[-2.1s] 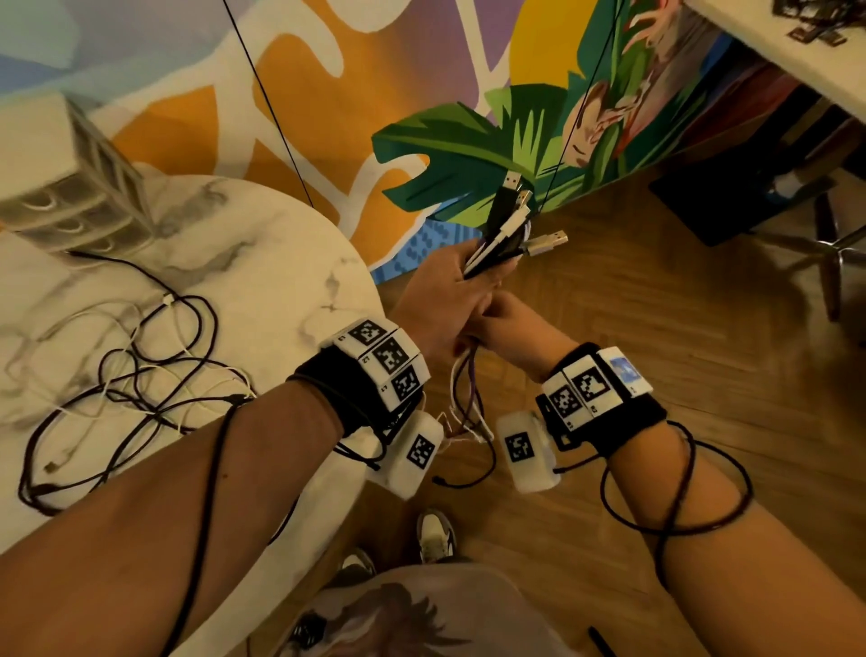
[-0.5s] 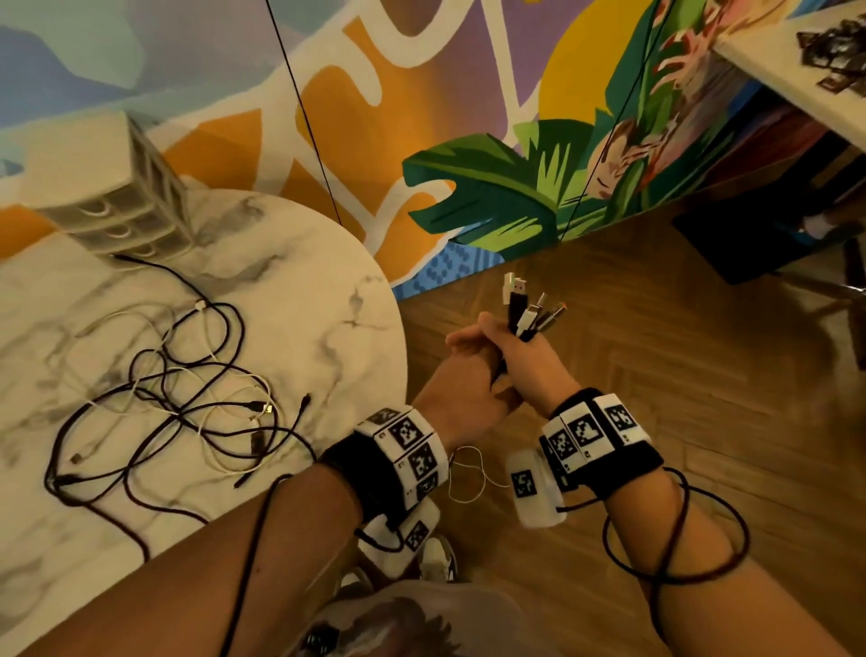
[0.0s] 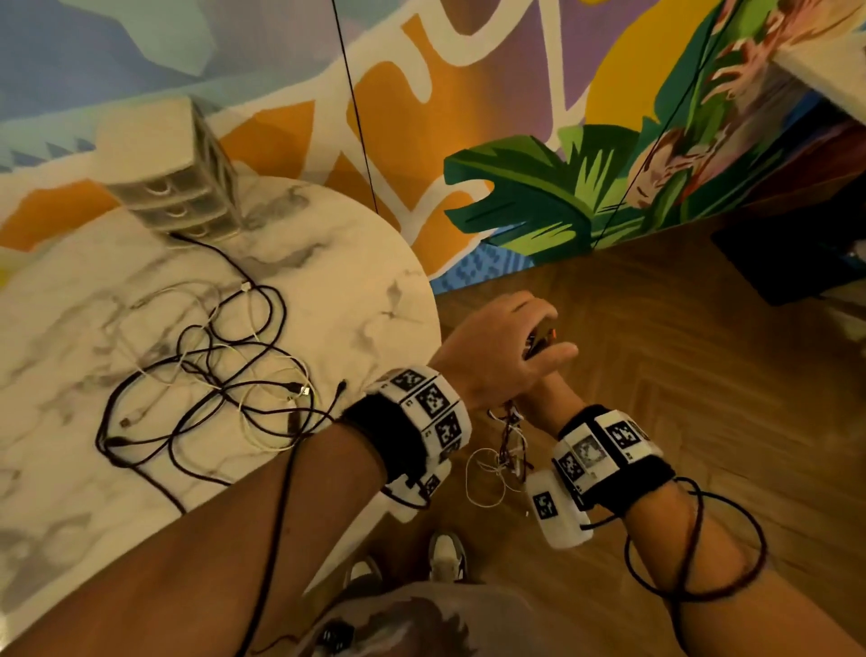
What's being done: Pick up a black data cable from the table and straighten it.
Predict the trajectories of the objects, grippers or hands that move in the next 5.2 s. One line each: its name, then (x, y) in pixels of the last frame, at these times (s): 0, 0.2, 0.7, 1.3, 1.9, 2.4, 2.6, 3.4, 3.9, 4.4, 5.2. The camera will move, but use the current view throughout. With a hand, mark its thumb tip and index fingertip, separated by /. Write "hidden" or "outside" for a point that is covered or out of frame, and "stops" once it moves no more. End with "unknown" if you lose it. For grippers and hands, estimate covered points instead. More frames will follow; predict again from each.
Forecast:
bundle of data cables: (534, 347) (514, 360) (471, 388) (395, 409) (379, 416) (359, 428) (376, 407) (404, 395) (250, 402) (306, 421) (251, 396)
purple data cable: (189, 373) (189, 373) (189, 373) (189, 373) (230, 431) (175, 415) (278, 447) (271, 373) (212, 414) (230, 407) (209, 391)
left hand: (570, 342)/(554, 313) (536, 343)/(537, 347) (388, 363)/(385, 366) (323, 428)/(322, 427) (302, 455)/(300, 434) (315, 479)/(322, 462) (262, 444)/(266, 439) (171, 341)/(176, 348) (218, 412)/(226, 411) (191, 369)/(188, 357) (187, 380)/(180, 370)

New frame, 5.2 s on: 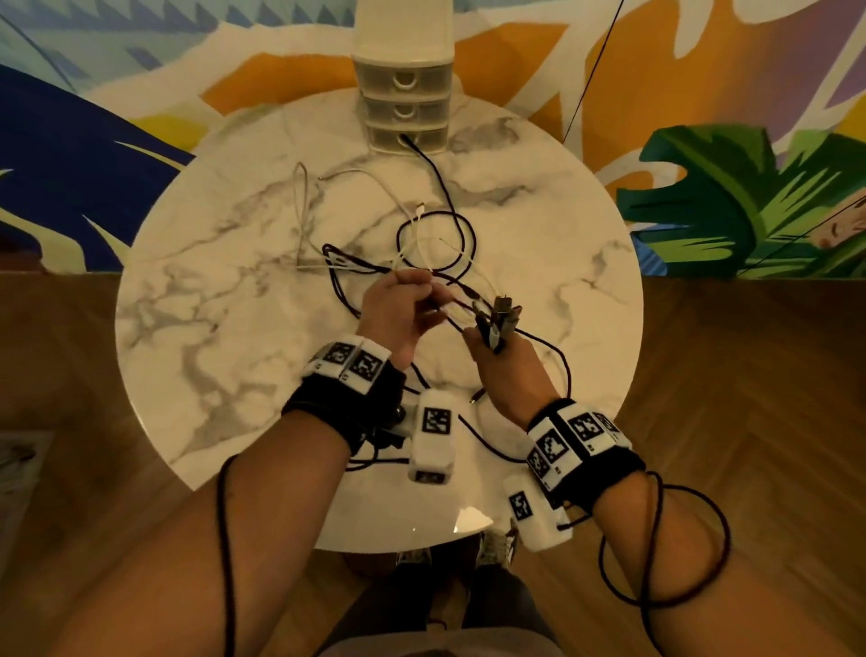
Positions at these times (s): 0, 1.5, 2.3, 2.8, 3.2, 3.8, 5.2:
bundle of data cables: (495, 328) (590, 351) (697, 339) outside outside outside outside
purple data cable: (457, 309) (520, 326) (667, 416) hidden hidden hidden hidden
left hand: (424, 290)/(429, 279) (490, 282)/(488, 257) (667, 329)/(693, 267) outside outside outside outside
right hand: (467, 327)/(470, 354) (535, 344)/(523, 388) (638, 328)/(628, 359) (796, 358)/(760, 375) (697, 426)/(708, 454) (723, 467)/(730, 487) (684, 418)/(707, 430)

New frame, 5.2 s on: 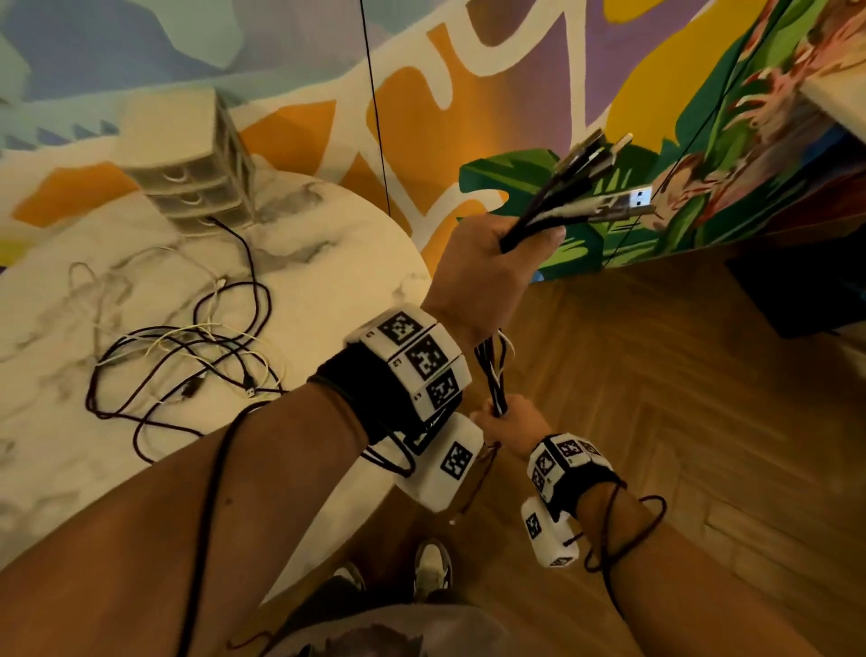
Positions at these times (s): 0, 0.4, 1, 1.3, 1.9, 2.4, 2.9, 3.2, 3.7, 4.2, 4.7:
bundle of data cables: (539, 219) (515, 308) (442, 390) (408, 427) (371, 463) (392, 394) (361, 386) (382, 357) (378, 328) (390, 319) (364, 352)
black data cable: (146, 423) (146, 423) (146, 423) (146, 423) (146, 423) (146, 423) (345, 457) (329, 435) (325, 421) (300, 404) (320, 418)
left hand: (550, 226)/(520, 270) (420, 358)/(429, 352) (477, 330)/(460, 328) (435, 335)/(450, 310) (388, 340)/(368, 346) (320, 482)/(288, 475) (316, 485)/(295, 494) (227, 466)/(237, 458) (219, 469)/(230, 458) (267, 500)/(265, 491) (327, 472)/(313, 471)
right hand: (474, 421)/(488, 427) (447, 307)/(424, 317) (413, 376)/(418, 355) (396, 374)/(394, 371) (354, 385)/(331, 408) (361, 408)/(338, 423) (329, 397)/(335, 422) (344, 348)/(350, 384) (344, 311)/(351, 353) (360, 299)/(345, 334) (330, 342)/(305, 370)

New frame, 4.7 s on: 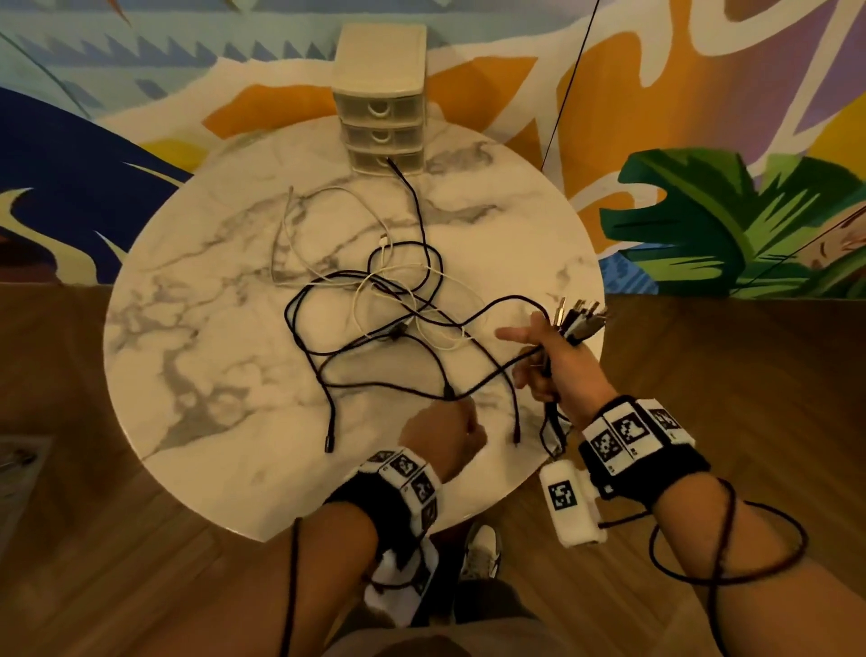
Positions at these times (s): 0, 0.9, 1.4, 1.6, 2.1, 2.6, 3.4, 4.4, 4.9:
bundle of data cables: (574, 329) (604, 361) (622, 319) (623, 312) (739, 299) (542, 294) (644, 290) (618, 281) (644, 314)
black data cable: (480, 382) (499, 332) (490, 305) (501, 279) (518, 306) (491, 300) (478, 251) (455, 260) (516, 249)
left hand: (490, 438)/(470, 432) (527, 348)/(530, 367) (556, 295)/(549, 300) (578, 281)/(582, 276) (404, 276)/(398, 286) (484, 290)/(466, 302) (383, 249)/(379, 271) (342, 236)/(336, 241) (422, 176)/(425, 172)
right hand: (540, 311)/(500, 333) (559, 355)/(532, 353) (571, 303)/(562, 332) (573, 294)/(564, 325) (703, 270)/(671, 284) (513, 287)/(493, 306) (609, 272)/(574, 283) (573, 273)/(572, 301) (612, 304)/(603, 343)

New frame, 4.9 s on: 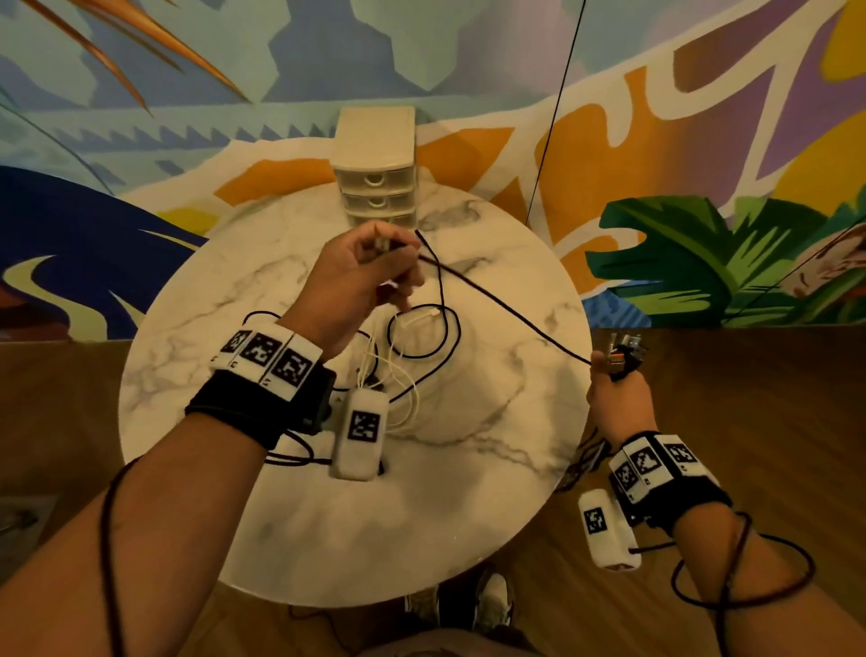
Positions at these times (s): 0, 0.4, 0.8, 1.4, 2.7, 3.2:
bundle of data cables: (622, 359) (644, 364) (633, 353) (629, 363) (719, 295) (719, 242)
black data cable: (501, 305) (556, 387) (586, 413) (582, 435) hidden hidden
left hand: (411, 254)/(413, 251) (537, 307)/(537, 320) (611, 310)/(626, 315) (626, 345)/(634, 342) (734, 313)/(709, 330) (826, 200)/(748, 204)
right hand: (593, 350)/(588, 387) (603, 358)/(569, 361) (579, 347)/(561, 370) (575, 356)/(559, 392) (599, 397)/(610, 419) (661, 499)/(668, 522)

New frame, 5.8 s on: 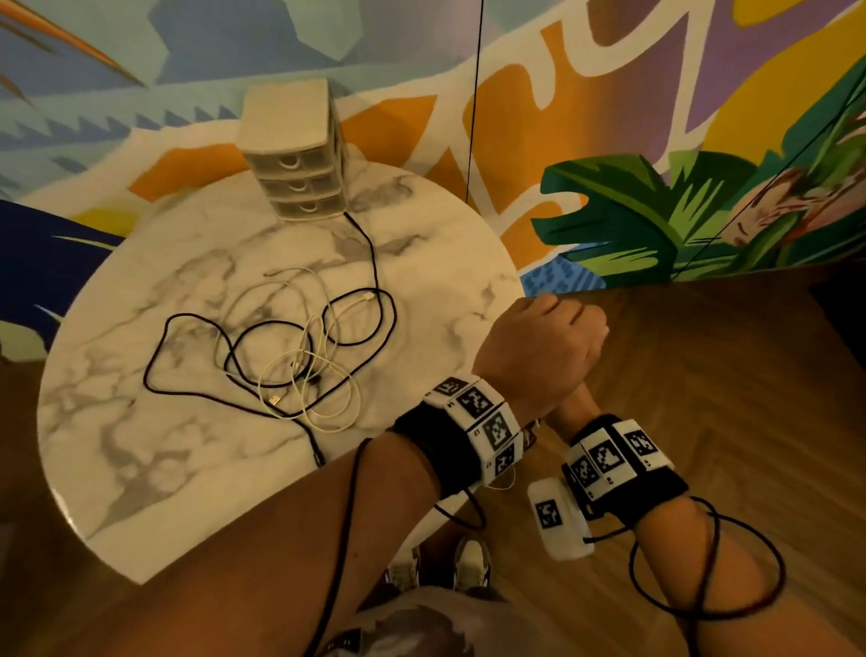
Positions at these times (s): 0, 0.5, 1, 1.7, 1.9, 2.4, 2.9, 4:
bundle of data cables: hidden (514, 378) (477, 392) (431, 393) (435, 393) (510, 329) (457, 324) (411, 322)
black data cable: (338, 382) (338, 382) (262, 413) (171, 450) (176, 445) (279, 412) (238, 468) (252, 325)
left hand: (596, 327)/(579, 333) (315, 449)/(343, 430) (330, 460)/(350, 435) (398, 386)/(399, 379) (403, 384)/(408, 376) (270, 405)/(285, 401) (319, 351)/(324, 351) (335, 315)/(334, 319)

